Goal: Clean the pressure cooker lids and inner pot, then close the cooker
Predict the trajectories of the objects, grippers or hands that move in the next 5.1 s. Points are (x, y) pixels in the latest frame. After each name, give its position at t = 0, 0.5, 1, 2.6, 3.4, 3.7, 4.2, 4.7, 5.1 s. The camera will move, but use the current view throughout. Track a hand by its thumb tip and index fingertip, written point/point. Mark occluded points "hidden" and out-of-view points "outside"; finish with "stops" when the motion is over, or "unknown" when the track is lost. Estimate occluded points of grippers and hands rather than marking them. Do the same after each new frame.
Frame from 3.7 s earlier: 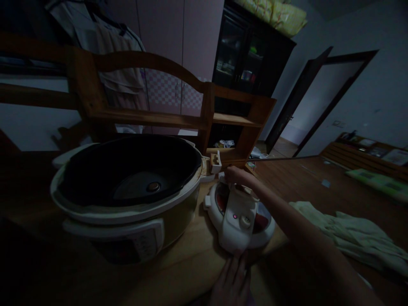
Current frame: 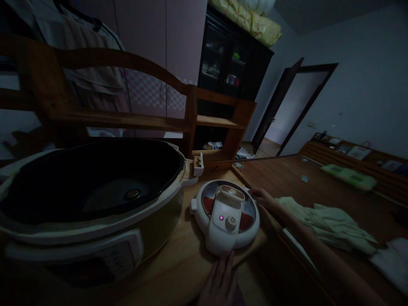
white cleaning wipe: (247, 191) (261, 210) (251, 228) (217, 252) (255, 202) (251, 202) (250, 196) stops
left hand: (233, 285)/(236, 269) (234, 288)/(237, 269) (233, 295)/(238, 274) (228, 300)/(232, 281) (233, 292)/(235, 270) stops
right hand: (251, 197)/(248, 197) (263, 221)/(258, 215) (256, 247)/(248, 232) (231, 267)/(222, 258) (262, 209)/(257, 206) (256, 211)/(251, 207) (254, 200)/(251, 199) (252, 209)/(249, 208) (248, 206)/(244, 204)

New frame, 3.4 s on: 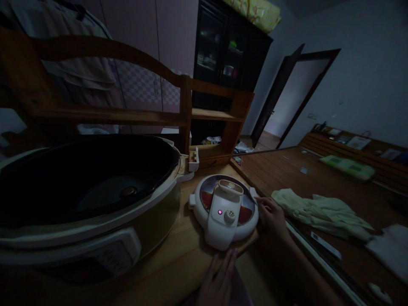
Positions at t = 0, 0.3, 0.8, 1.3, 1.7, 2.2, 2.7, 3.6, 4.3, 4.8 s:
white cleaning wipe: (254, 195) (249, 195) (249, 189) (248, 194) (247, 191) (247, 192) (249, 192) (252, 194) (248, 201) (247, 199)
right hand: (260, 202)/(255, 199) (255, 204)/(249, 200) (253, 193)/(250, 192) (251, 202)/(247, 202) (247, 200)/(242, 198) (248, 198)/(243, 197) (254, 197)/(251, 198) (258, 199)/(255, 199) (257, 210)/(249, 204) (252, 210)/(245, 203)

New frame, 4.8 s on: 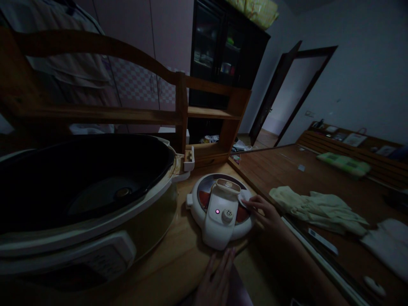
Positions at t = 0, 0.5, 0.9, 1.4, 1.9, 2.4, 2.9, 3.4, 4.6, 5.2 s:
right hand: (250, 209)/(242, 202) (250, 209)/(242, 202) (250, 208)/(243, 200) (250, 205)/(243, 199) (251, 203)/(243, 197) (250, 207)/(242, 200) (250, 206)/(243, 202) (250, 209)/(245, 208) (258, 208)/(253, 200) (255, 203)/(252, 201)

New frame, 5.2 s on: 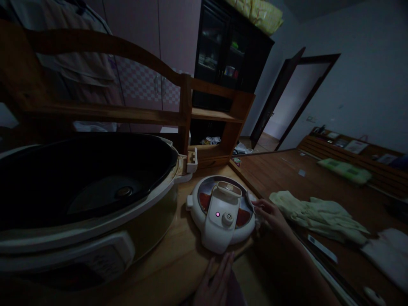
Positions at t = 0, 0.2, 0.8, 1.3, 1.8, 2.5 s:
white cleaning wipe: (251, 202) (252, 209) (210, 202) (222, 203) (244, 200) (231, 208)
right hand: (255, 207)/(252, 204) (254, 216)/(252, 215) (227, 210)/(213, 197) (241, 213)/(222, 205) (251, 210)/(234, 200) (245, 219)/(235, 211)

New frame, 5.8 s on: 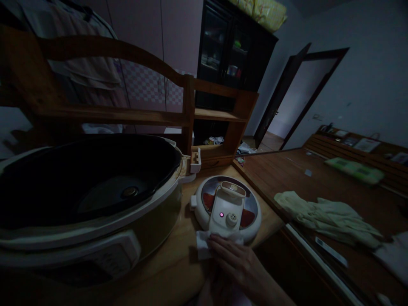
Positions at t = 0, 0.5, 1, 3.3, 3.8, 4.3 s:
white cleaning wipe: (205, 244) (236, 235) (230, 206) (217, 205) (209, 227) (225, 236)
right hand: (223, 264)/(210, 250) (252, 252)/(238, 238) (247, 219)/(231, 210) (227, 231)/(214, 211) (226, 253)/(211, 233) (250, 264)/(228, 246)

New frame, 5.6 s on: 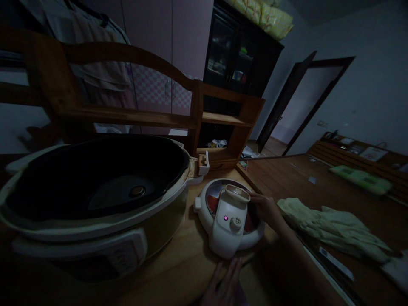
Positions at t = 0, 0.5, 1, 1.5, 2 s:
white cleaning wipe: hidden (232, 182) (222, 186) (213, 192) (215, 191)
right hand: (255, 204)/(241, 199) (238, 188)/(231, 186) (230, 187)/(220, 188) (223, 203)/(217, 204) (231, 207)/(216, 206)

